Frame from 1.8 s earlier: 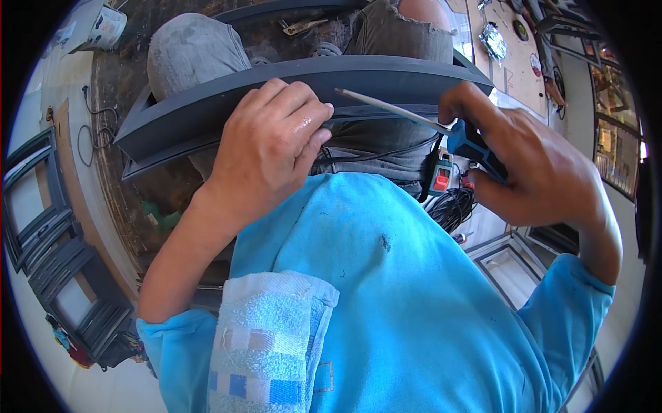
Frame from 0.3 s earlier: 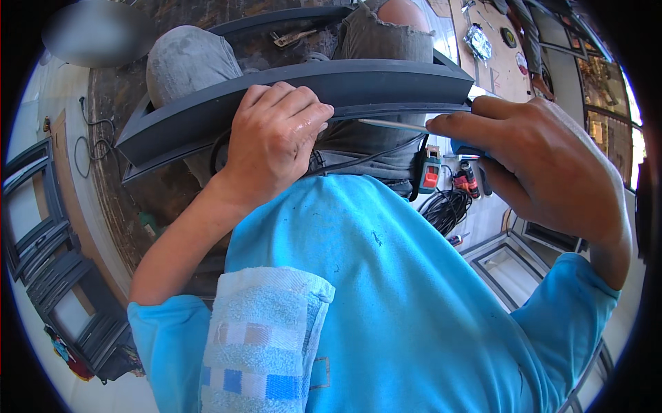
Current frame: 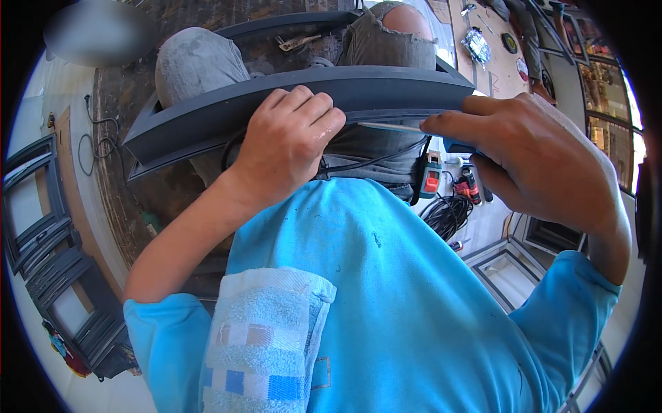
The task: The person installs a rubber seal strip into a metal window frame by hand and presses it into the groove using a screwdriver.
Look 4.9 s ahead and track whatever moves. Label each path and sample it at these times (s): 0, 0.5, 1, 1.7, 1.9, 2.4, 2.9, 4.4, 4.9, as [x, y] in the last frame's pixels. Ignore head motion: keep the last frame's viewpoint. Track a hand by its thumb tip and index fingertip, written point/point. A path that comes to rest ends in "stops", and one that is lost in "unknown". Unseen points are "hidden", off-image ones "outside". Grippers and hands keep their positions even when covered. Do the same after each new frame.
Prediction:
blue and black screwdriver: [432, 131] [403, 121] [380, 118] [435, 125] [425, 124] [391, 117] [349, 119] [396, 123] [397, 123]
dark gray metal window frame: [308, 83] [302, 88] [296, 88] [298, 86] [297, 84] [291, 91] [292, 87] [293, 94] [296, 91]
black rubber seal strip: [362, 163] [340, 161] [341, 161] [352, 165] [351, 166] [327, 166] [341, 165] [278, 133] [318, 161]
left hand: [324, 132]/[337, 122] [281, 123]/[292, 113] [311, 131]/[313, 118] [318, 133]/[330, 120] [315, 130]/[325, 118] [267, 128]/[283, 117] [306, 134]/[310, 117] [246, 144]/[244, 134] [267, 126]/[279, 115]
right hand: [485, 152]/[439, 130] [464, 136]/[418, 118] [447, 130]/[396, 114] [495, 142]/[447, 122] [485, 137]/[436, 119] [450, 127]/[401, 112] [427, 125]/[362, 113] [445, 147]/[404, 112] [454, 139]/[410, 122]

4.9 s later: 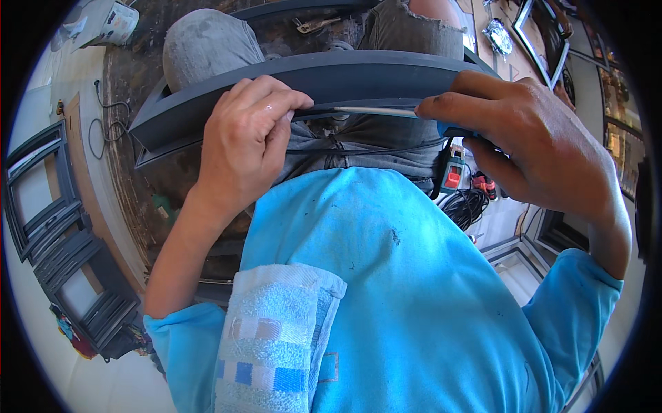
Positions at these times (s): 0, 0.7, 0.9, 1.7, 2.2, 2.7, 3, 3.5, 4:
blue and black screwdriver: [422, 116] [390, 107] [370, 111] [413, 115] [385, 108] [334, 110] [426, 94] [438, 71] [388, 113]
dark gray metal window frame: [314, 76] [301, 77] [307, 74] [304, 72] [300, 77] [302, 75] [302, 76] stops
black rubber seal strip: [336, 151] [339, 153] [345, 157] [347, 160] [333, 161] [332, 150] [338, 154] [340, 152] [320, 149]
left hand: [283, 112]/[295, 101] [312, 121]/[312, 106] [316, 120]/[317, 108] [317, 124]/[326, 106] [275, 117]/[297, 106] [298, 123]/[302, 111] [302, 124]/[312, 112] [307, 125]/[315, 113] [265, 124]/[277, 111]
right hand: [481, 137]/[436, 116] [461, 134]/[405, 117] [462, 130]/[423, 118] [487, 137]/[441, 120] [461, 124]/[415, 111] [421, 117]/[377, 104] [491, 111]/[453, 100] [480, 89]/[444, 64] [465, 133]/[409, 109]

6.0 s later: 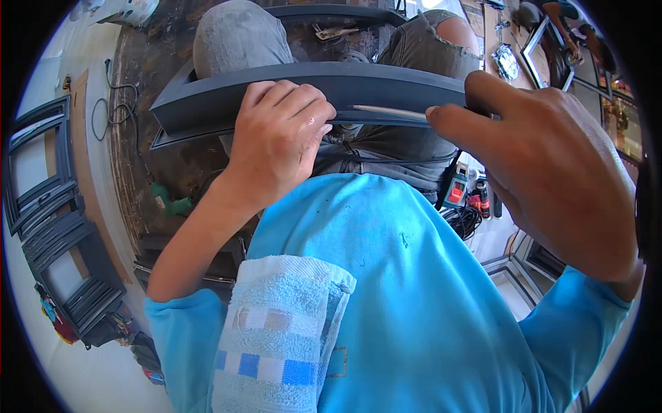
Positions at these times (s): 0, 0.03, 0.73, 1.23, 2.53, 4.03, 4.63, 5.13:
blue and black screwdriver: [425, 117] [426, 118] [466, 72] [500, 80] [594, 181] [485, 101] [439, 96] [422, 90]
dark gray metal window frame: [327, 83] [327, 83] [339, 85] [392, 88] [352, 113] [351, 55] [328, 58] [328, 60]
black rubber seal strip: [352, 158] [351, 159] [382, 157] [436, 154] [319, 159] [334, 96] [349, 96] [355, 98]
left hand: [323, 128]/[327, 119] [325, 128]/[330, 119] [341, 133]/[346, 118] [392, 143]/[400, 128] [242, 147]/[237, 132] [303, 97]/[314, 81] [330, 110]/[335, 86] [345, 112]/[344, 88]
right hand: [488, 144]/[454, 118] [488, 145]/[450, 117] [502, 96]/[466, 63] [503, 114]/[504, 80] [581, 182]/[585, 165] [517, 134]/[485, 81] [511, 115]/[436, 84] [510, 111]/[430, 80]

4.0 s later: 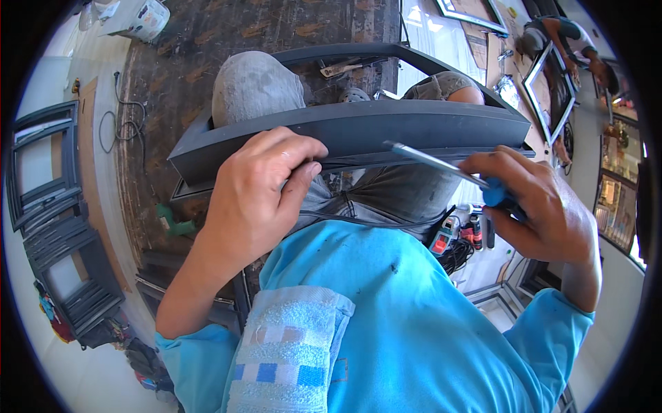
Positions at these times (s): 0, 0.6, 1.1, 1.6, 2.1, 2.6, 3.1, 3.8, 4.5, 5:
blue and black screwdriver: [471, 179] [426, 176] [411, 171] [401, 182] [426, 169] [428, 164] [412, 169] [398, 166] [359, 175] [432, 158]
dark gray metal window frame: [350, 128] [328, 131] [328, 130] [340, 131] stops
black rubber seal strip: [331, 168] [344, 171] [351, 171] [352, 173] [362, 168] [363, 165] [327, 172] [338, 171] stops
left hand: [303, 168]/[314, 153] [327, 181]/[332, 162] [341, 181]/[341, 163] [338, 180]/[341, 165] [341, 177]/[352, 163] [340, 179]/[353, 160] [300, 183]/[302, 169] [308, 172]/[327, 163] [328, 184]/[331, 165] [326, 179]/[332, 165]
right hand: [497, 207]/[472, 162] [493, 195]/[424, 166] [491, 193]/[419, 166] [465, 207]/[399, 169] [498, 193]/[438, 164] [501, 186]/[446, 160] [482, 190]/[424, 163] [471, 182]/[416, 155] [443, 199]/[415, 166] [477, 169]/[443, 153]

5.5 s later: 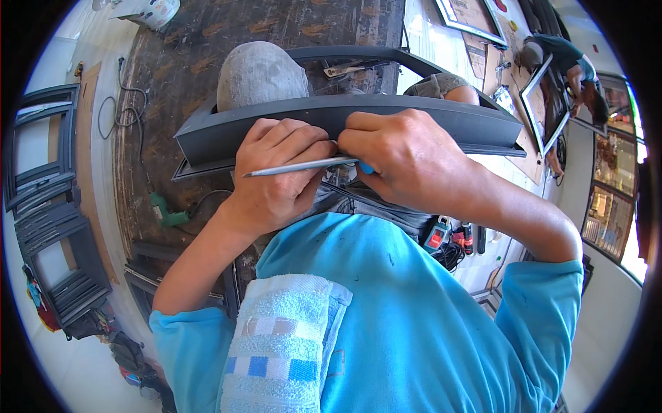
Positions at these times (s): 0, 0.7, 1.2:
blue and black screwdriver: [341, 161] [451, 155] [463, 156]
dark gray metal window frame: [343, 112] [364, 115] [366, 114]
black rubber seal strip: [339, 190] [358, 208] [360, 211]
left hand: [319, 167]/[332, 149] [342, 157]/[343, 148] [347, 155]/[351, 142]
right hand: [360, 162]/[351, 149] [480, 187]/[451, 143] [494, 181]/[471, 154]

